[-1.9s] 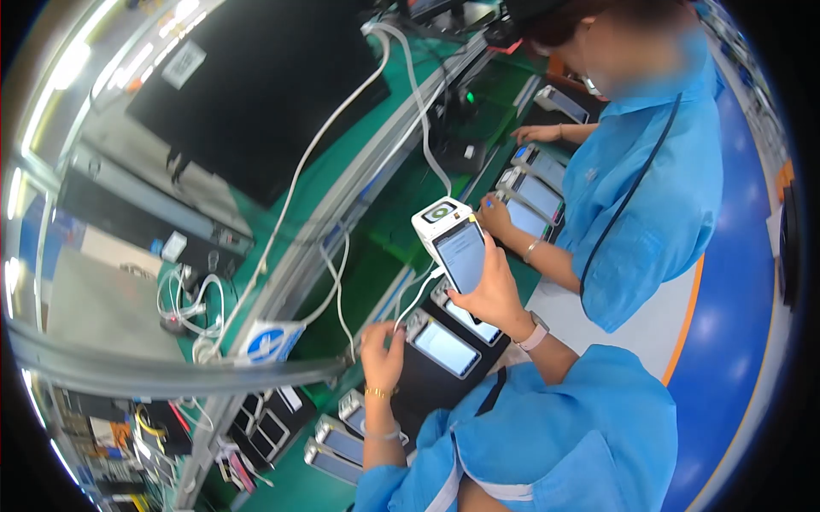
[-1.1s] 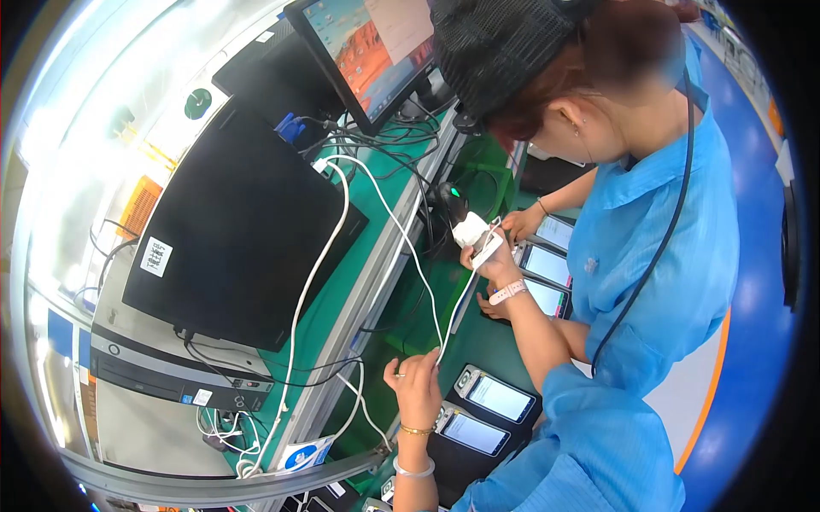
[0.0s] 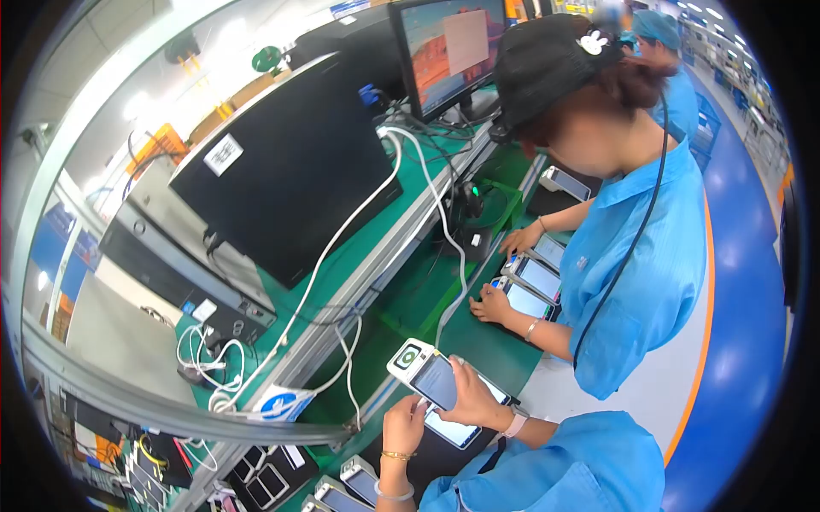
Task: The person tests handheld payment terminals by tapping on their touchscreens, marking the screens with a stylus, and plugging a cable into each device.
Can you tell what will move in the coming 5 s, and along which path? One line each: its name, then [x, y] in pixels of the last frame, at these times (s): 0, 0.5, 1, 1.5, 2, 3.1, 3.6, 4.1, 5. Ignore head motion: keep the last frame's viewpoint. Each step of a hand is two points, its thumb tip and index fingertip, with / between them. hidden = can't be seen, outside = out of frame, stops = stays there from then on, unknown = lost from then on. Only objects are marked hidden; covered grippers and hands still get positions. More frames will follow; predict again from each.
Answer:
white payment terminal: [425, 372] [408, 420] [415, 426] [433, 448] [409, 442] [419, 447] stops
white payment terminal: [360, 479] [360, 479] [360, 479] [360, 479] [360, 479] [382, 481] [381, 452] [373, 437] [490, 281]
white charging cable: [442, 326] [411, 369] [432, 363] [344, 403] [348, 445] [304, 472] [391, 419] [371, 385] [369, 381]
left hand: [422, 406]/[420, 399] [407, 452]/[409, 450] [397, 464]/[403, 458] [315, 475]/[310, 466] [321, 506]/[316, 500] [297, 508]/[289, 502] [357, 482]/[358, 478] [371, 463]/[372, 466] [385, 388]/[384, 383]
right hand: [439, 410]/[455, 357] [428, 455]/[431, 406] [426, 461]/[443, 415] [432, 472]/[442, 431] [410, 461]/[408, 430] [392, 498]/[383, 464] [394, 480]/[399, 429] [399, 464]/[394, 414] [492, 292]/[488, 287]

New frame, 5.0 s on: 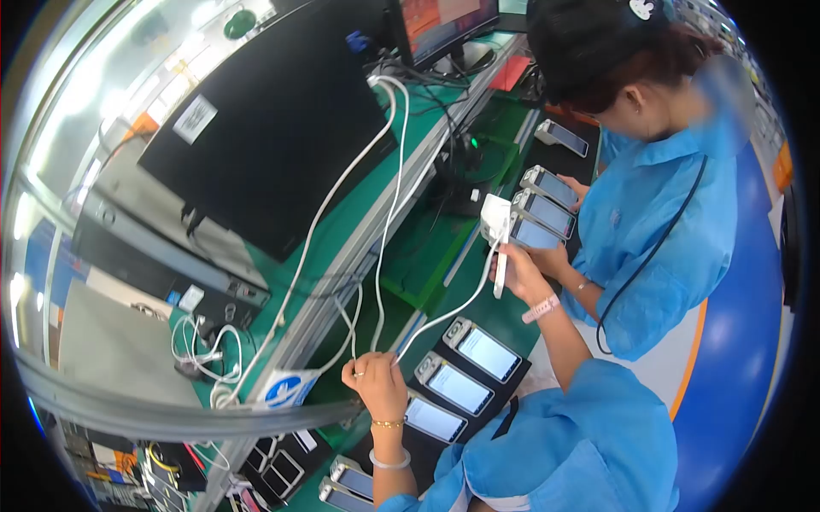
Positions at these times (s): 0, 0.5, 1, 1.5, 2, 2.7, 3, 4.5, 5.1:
white payment terminal: [497, 237] [493, 186] [494, 191] [438, 332] [425, 376] [380, 451] [371, 447] [382, 445] [382, 445]
white payment terminal: [354, 477] [354, 477] [354, 477] [354, 477] [354, 477] [354, 477] hidden [385, 435] [395, 399]
white charging cable: [378, 355] [415, 284] [416, 292] [468, 262] [431, 299] [321, 420] [309, 458] [401, 417] [411, 355]
left hand: [395, 361]/[394, 356] [436, 298]/[437, 278] [434, 309]/[433, 292] [438, 370]/[432, 365] [405, 429]/[408, 420] [299, 495]/[291, 486] [318, 504]/[310, 500] [362, 475]/[362, 471] [390, 438]/[392, 436]
right hand: [500, 248]/[494, 244] [504, 173]/[488, 173] [509, 186]/[494, 186] [457, 369]/[467, 310] [444, 413]/[459, 358] [386, 471]/[385, 433] [379, 475]/[366, 451] [404, 472]/[396, 413] [427, 437]/[424, 378]

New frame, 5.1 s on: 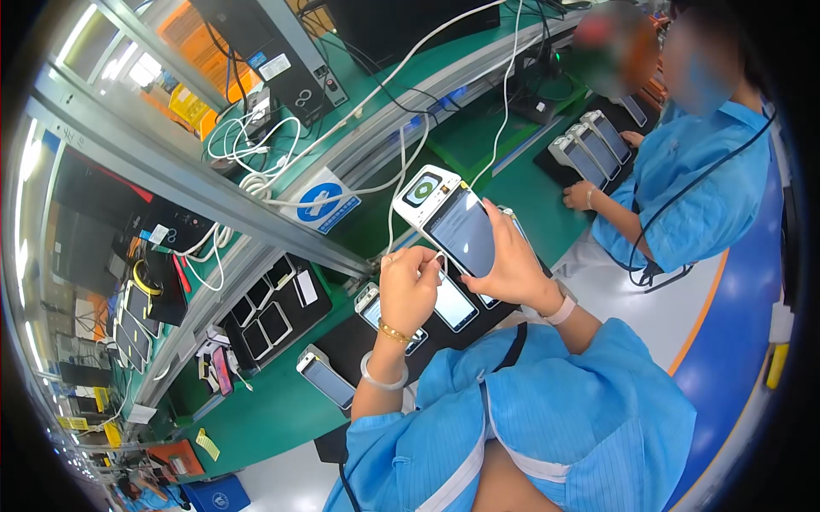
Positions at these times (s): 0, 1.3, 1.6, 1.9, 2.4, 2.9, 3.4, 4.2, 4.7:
white payment terminal: [448, 224] [569, 100] [566, 99] [576, 102] [515, 156] [465, 218] [418, 278] [338, 342] [352, 344]
white charging cable: [487, 169] [518, 148] [517, 142] [520, 146] [555, 140] [505, 163] [408, 230] [306, 331] [306, 355]
left hand: [433, 263]/[435, 263] [525, 167]/[530, 158] [529, 161]/[534, 150] [525, 163]/[529, 153] [500, 198]/[495, 190] [448, 261]/[447, 262] [301, 342]/[293, 327] [304, 401]/[298, 393] [302, 414]/[294, 406]
right hand: [467, 278]/[489, 201] [581, 100]/[567, 95] [579, 96]/[568, 91] [584, 103]/[572, 100] [527, 204]/[540, 151] [486, 264]/[492, 199] [438, 320]/[434, 256] [347, 384]/[345, 347] [333, 388]/[329, 354]

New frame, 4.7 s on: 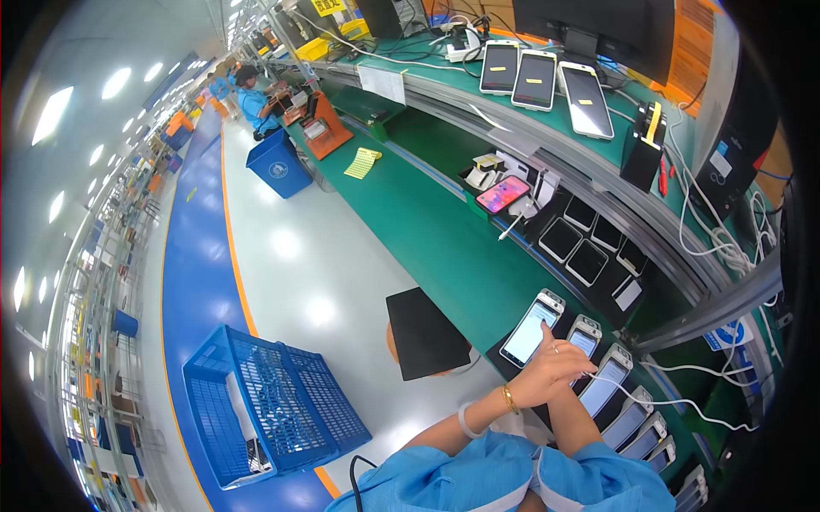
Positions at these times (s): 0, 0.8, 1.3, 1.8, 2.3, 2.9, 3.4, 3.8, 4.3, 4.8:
white payment terminal: [533, 328] [540, 334] [665, 450] [701, 451] [710, 449] hidden hidden hidden hidden [711, 456]
white charging cable: [679, 402] [693, 391] [724, 431] hidden hidden [701, 469] hidden hidden hidden hidden
left hand: [575, 374]/[590, 368] [589, 354]/[604, 347] [686, 389]/[689, 387] [702, 457]/[702, 456] [701, 460]/[699, 460] [690, 479]/[701, 472] unknown
right hand: [540, 350]/[569, 335] [524, 376]/[544, 346] [634, 499]/[680, 456] [682, 476]/[709, 467] unknown

